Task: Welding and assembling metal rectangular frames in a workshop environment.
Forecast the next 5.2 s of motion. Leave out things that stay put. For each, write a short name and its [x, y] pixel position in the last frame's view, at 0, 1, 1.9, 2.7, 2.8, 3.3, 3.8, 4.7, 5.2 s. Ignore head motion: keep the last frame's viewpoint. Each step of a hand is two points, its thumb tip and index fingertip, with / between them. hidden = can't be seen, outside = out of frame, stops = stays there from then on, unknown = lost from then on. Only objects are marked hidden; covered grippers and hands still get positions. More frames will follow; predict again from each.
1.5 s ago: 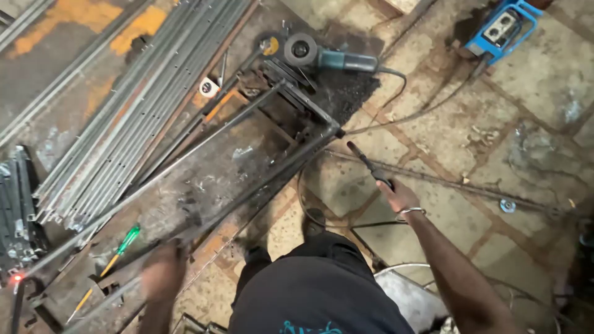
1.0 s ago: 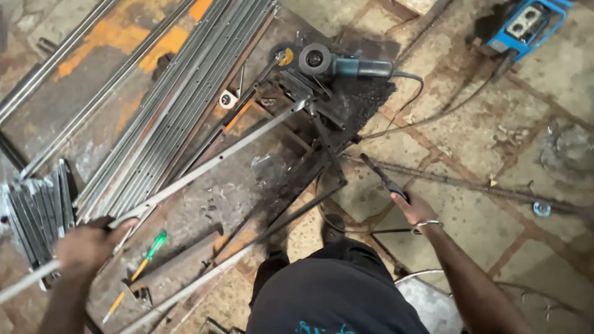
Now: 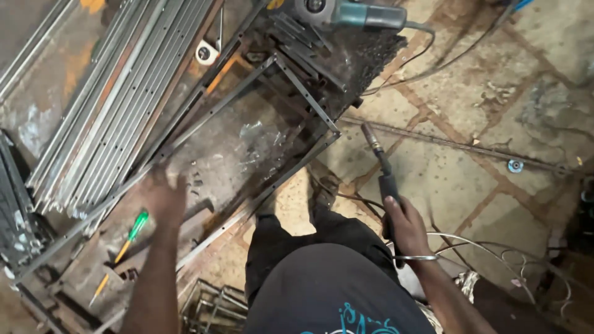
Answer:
black MIG welding torch: [386, 176] [360, 169] [353, 162] [357, 162] [357, 162] [358, 163] [358, 163] [356, 160] [360, 165]
left hand: [183, 177]/[162, 163] [352, 170]/[336, 168] [350, 170]/[337, 168] [352, 174]/[341, 173] stops
right hand: [390, 197]/[384, 204] [363, 191]/[357, 207] [356, 186]/[351, 196] [359, 184]/[354, 186] [358, 184]/[353, 190] [360, 186]/[354, 187] [357, 186]/[352, 191] [358, 180]/[353, 188] [362, 188]/[355, 195]

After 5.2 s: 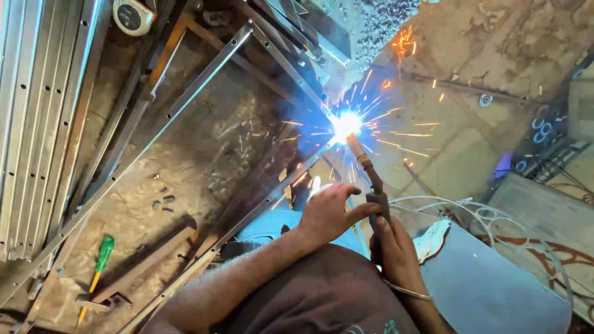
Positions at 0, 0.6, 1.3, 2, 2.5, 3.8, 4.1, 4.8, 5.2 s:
black MIG welding torch: [376, 186] [390, 178] [306, 103] [299, 85] [293, 83] [300, 89] stops
left hand: [376, 210]/[357, 193] [380, 213]/[359, 192] [289, 93]/[268, 74] [283, 85]/[271, 86] [275, 83]/[270, 84] [278, 86]/[275, 82] [274, 86]/[271, 81] [282, 91]/[277, 82] [273, 88]/[283, 87]
right hand: [382, 220]/[371, 219] [390, 215]/[378, 207] [315, 136]/[315, 155] [307, 116]/[306, 133] [300, 113]/[299, 133] [308, 118]/[305, 139] [306, 120]/[300, 133] [304, 119]/[302, 139] [305, 121]/[304, 141]

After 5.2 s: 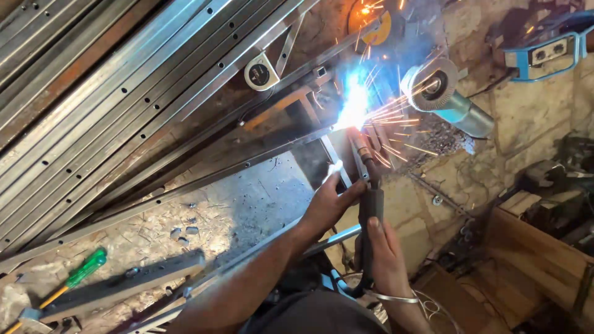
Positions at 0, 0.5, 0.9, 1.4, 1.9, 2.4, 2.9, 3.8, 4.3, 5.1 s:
black MIG welding torch: [372, 188] [372, 189] [374, 191] [418, 237] [345, 278] outside outside outside outside outside
left hand: [363, 184]/[350, 172] [363, 186]/[350, 170] [364, 189]/[336, 161] [339, 196]/[319, 168] outside/[217, 310] outside outside outside outside outside
right hand: [376, 219]/[361, 230] [376, 219]/[361, 234] [375, 222]/[364, 232] [423, 270]/[409, 267] [358, 308]/[349, 290] outside outside outside outside outside

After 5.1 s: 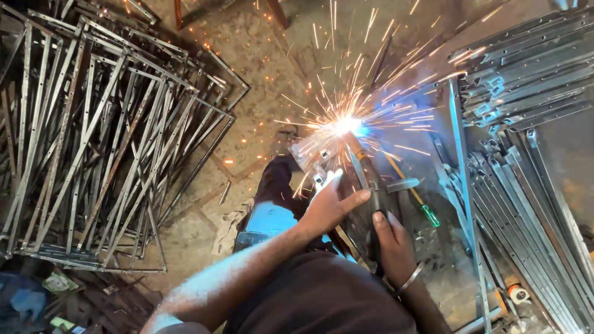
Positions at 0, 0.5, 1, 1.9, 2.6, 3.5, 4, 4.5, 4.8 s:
black MIG welding torch: [376, 188] [378, 187] [380, 188] [429, 187] [469, 138] [466, 136] [464, 139] stops
left hand: [368, 195]/[358, 176] [369, 197]/[338, 171] [372, 197]/[349, 175] [376, 205]/[346, 173] [454, 148]/[430, 142] [447, 147]/[413, 141] stops
right hand: [378, 214]/[369, 223] [382, 215]/[372, 210] [382, 215]/[371, 223] [434, 213]/[410, 216] [469, 154]/[445, 161] [465, 153]/[440, 163] [465, 156]/[440, 169] [466, 155]/[442, 170] [469, 158]/[444, 170]

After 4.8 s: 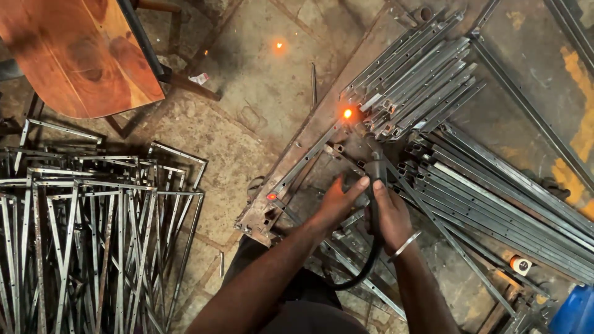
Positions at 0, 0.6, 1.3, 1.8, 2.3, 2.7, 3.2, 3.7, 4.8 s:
black MIG welding torch: [376, 166] [374, 167] [374, 168] [372, 169] [389, 180] outside outside outside outside
left hand: [365, 180]/[342, 174] [364, 181]/[339, 174] [365, 182]/[342, 176] [365, 183]/[339, 175] [363, 185]/[340, 175] [348, 216]/[342, 200] [387, 244]/[380, 229] [379, 304]/[365, 276] outside/[349, 310]
right hand: [381, 182]/[369, 197] [379, 183]/[367, 198] [380, 184]/[366, 200] [379, 184]/[366, 202] [395, 199]/[379, 205] outside outside outside outside

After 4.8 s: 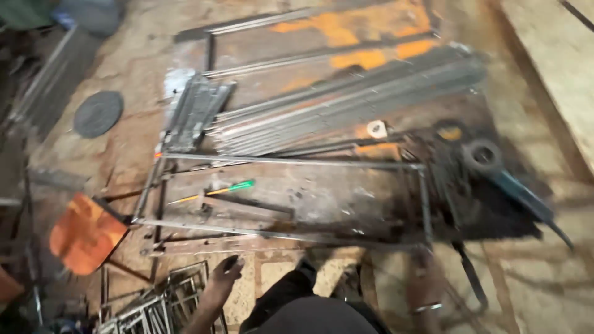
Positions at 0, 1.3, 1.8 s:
rectangular steel tube frame: [286, 199] [273, 7] [312, 11]
left hand: [241, 262]/[235, 256] [219, 39]/[211, 54] [264, 51]/[253, 50]
right hand: [412, 258]/[413, 253] [340, 21]/[350, 19] [349, 36]/[355, 28]

